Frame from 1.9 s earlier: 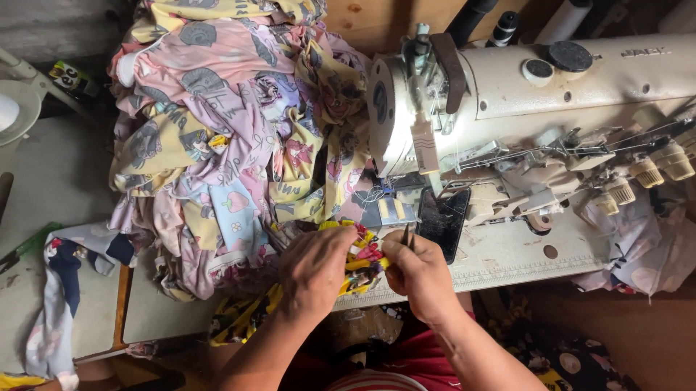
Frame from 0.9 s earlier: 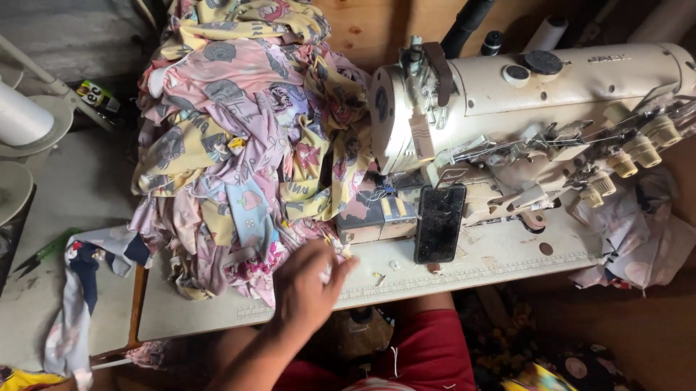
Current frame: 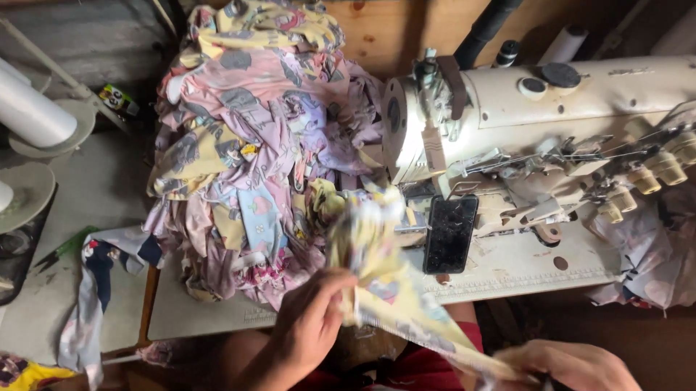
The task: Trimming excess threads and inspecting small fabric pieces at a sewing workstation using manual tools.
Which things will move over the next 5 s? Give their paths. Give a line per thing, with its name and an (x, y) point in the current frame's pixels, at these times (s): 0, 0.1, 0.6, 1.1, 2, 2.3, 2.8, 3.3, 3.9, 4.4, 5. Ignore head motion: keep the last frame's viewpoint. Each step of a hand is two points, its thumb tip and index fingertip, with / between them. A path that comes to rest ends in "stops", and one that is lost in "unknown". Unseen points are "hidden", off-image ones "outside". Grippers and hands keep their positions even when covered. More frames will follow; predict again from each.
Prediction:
pale yellow inside-out cartoon-print garment: (391, 288) (408, 351) (261, 203) (265, 229) (295, 284) (297, 286) (310, 311) (410, 382) (272, 243) (273, 259) (361, 326)
blue-handled thread snips: hidden hidden (397, 314) (398, 293) hidden hidden hidden hidden (431, 301) (407, 292) hidden
crumpled pale yellow garment with white label: (343, 206) (353, 215) (352, 195) (352, 184) (335, 184) stops
left hand: (333, 300)/(352, 292) (325, 338)/(336, 335) (355, 220)/(365, 222) (333, 181)/(344, 171) (397, 264)/(393, 263) (395, 265)/(396, 267) (417, 318)/(404, 298) outside/(271, 362) (408, 318)/(374, 304) (342, 288)/(343, 302) (358, 319)/(359, 301)
right hand: (512, 369)/(502, 359) (507, 365)/(507, 349) (371, 317)/(385, 324) (378, 289)/(378, 290) (425, 281)/(430, 254) (410, 287)/(411, 287) (422, 318)/(431, 316) (604, 339)/(589, 346) (401, 304)/(405, 300) (398, 298)/(388, 297) (384, 344)/(378, 319)

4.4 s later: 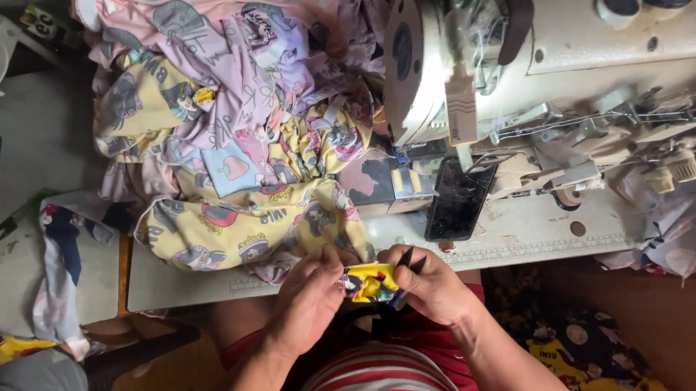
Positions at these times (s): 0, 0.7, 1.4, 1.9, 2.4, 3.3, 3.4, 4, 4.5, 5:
pale yellow inside-out cartoon-print garment: (256, 226) (357, 298) outside (249, 245) (216, 152) (217, 159) (211, 161) (211, 153) (209, 155) (214, 152)
blue-handled thread snips: (411, 264) hidden hidden hidden (431, 254) (427, 255) (417, 262) (398, 277) hidden hidden
left hand: (335, 265)/(337, 281) (354, 293)/(356, 278) (412, 357)/(420, 341) (107, 103)/(120, 35) (392, 288)/(363, 272) (346, 277)/(356, 269) (338, 283)/(349, 283) (327, 288)/(329, 301) (331, 297)/(332, 290) (338, 291)/(344, 282)
right hand: (400, 272)/(388, 269) (383, 321)/(377, 296) outside (493, 262)/(486, 231) (401, 252)/(394, 249) (409, 266)/(394, 265) (405, 279)/(386, 274) (381, 284)/(385, 293) (368, 305)/(366, 300) (381, 295)/(388, 317)

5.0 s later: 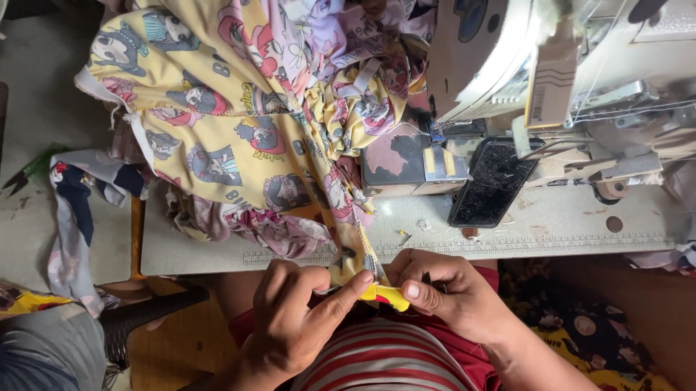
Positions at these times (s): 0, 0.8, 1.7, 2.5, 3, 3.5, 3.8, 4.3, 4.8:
pale yellow inside-out cartoon-print garment: (228, 117) (232, 123) (223, 100) (228, 91) (223, 98) (215, 91) (215, 88) (211, 83) (209, 88)
blue-handled thread snips: hidden (430, 312) hidden hidden hidden hidden hidden (447, 170) (460, 208)
left hand: (356, 277)/(364, 269) (374, 288)/(371, 275) (411, 110)/(403, 111) (414, 93)/(415, 92) (421, 75)/(413, 61) (404, 111)/(405, 87) (400, 112)/(397, 116) (434, 148)/(415, 154) (426, 173)/(436, 168)
right hand: (404, 286)/(407, 308) (407, 301)/(407, 268) (432, 178)/(425, 220) (433, 177)/(445, 181) (428, 188)/(434, 156) (442, 222)/(440, 202) (456, 212)/(448, 191) (422, 169)/(420, 175) (428, 197)/(425, 213)

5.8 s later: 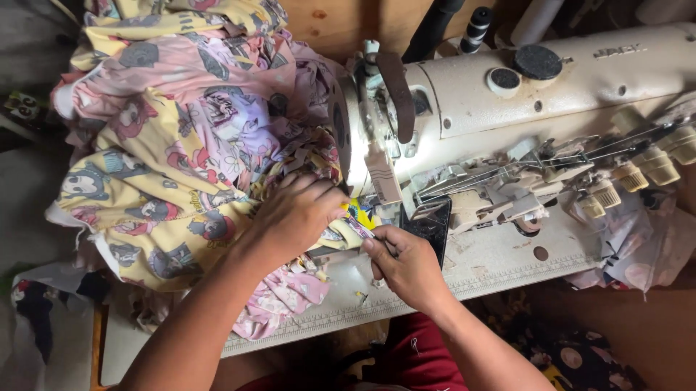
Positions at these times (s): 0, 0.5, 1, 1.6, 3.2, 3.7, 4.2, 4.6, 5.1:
pale yellow inside-out cartoon-print garment: (169, 201) (177, 203) (181, 204) (184, 200) (188, 193) (169, 195) (169, 224) (164, 218) (161, 219)
blue-handled thread snips: (389, 248) (385, 254) (391, 264) (391, 257) hidden hidden hidden hidden (338, 228)
left hand: (347, 214)/(340, 210) (365, 238)/(352, 240) (354, 239)/(348, 252) (362, 250)/(350, 256) (353, 179)/(345, 171) (298, 185)/(296, 165) (321, 267)/(313, 256) (308, 236)/(303, 251) (308, 247)/(305, 260)
right hand: (368, 239)/(362, 245) (363, 251)/(357, 246) (364, 260)/(361, 258) (373, 250)/(365, 242) unknown

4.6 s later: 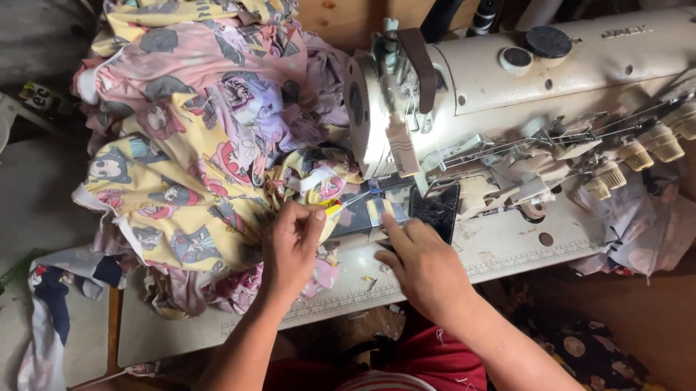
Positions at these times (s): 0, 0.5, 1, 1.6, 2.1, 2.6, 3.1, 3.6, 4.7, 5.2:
pale yellow inside-out cartoon-print garment: (185, 190) (183, 190) (182, 193) (184, 191) (186, 199) (193, 213) outside (285, 351) (308, 359) (366, 321)
blue-handled thread snips: hidden (349, 205) (389, 227) (368, 257) (362, 261) (519, 237) (523, 233) stops
left hand: (321, 213)/(315, 228) (321, 223)/(318, 236) (336, 258)/(333, 239) (326, 261)/(325, 259) (352, 279)/(345, 282) (289, 219)/(249, 218) (339, 362)/(345, 356) (323, 351)/(325, 350) (281, 331)/(289, 319) (289, 319)/(294, 307)
right hand: (378, 252)/(386, 218) (356, 216)/(355, 202) (353, 231)/(359, 237) (364, 268)/(366, 235) (364, 273)/(370, 258) (499, 246)/(500, 237) outside/(410, 360) (345, 354)/(338, 326) (323, 373)/(313, 334) (408, 277)/(399, 284)

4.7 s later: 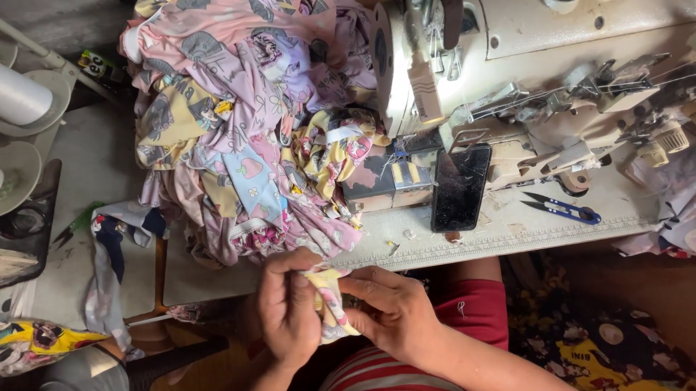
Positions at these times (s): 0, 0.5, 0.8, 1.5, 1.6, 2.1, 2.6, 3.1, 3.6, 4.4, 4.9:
pale yellow inside-out cartoon-print garment: (328, 302) (387, 274) (350, 272) (303, 146) (324, 149) (339, 143) (335, 144) (339, 156) stops
left hand: (304, 276)/(312, 266) (314, 274)/(319, 263) (260, 263)/(285, 221) (297, 76)/(303, 73) (325, 118)/(330, 90) (356, 141)/(358, 168) (414, 224)/(403, 216) (378, 231)/(383, 238) (363, 254)/(366, 247) (367, 256)/(375, 235) (363, 252)/(378, 235)
right hand: (342, 317)/(334, 283) (432, 236)/(422, 242) (430, 251)/(416, 245) (393, 254)/(394, 259) (404, 256)/(396, 256) (420, 228)/(421, 224) (418, 238)/(419, 226) (438, 223)/(422, 231) (411, 256)/(401, 242) (398, 283)/(394, 262) (395, 270)/(395, 249)

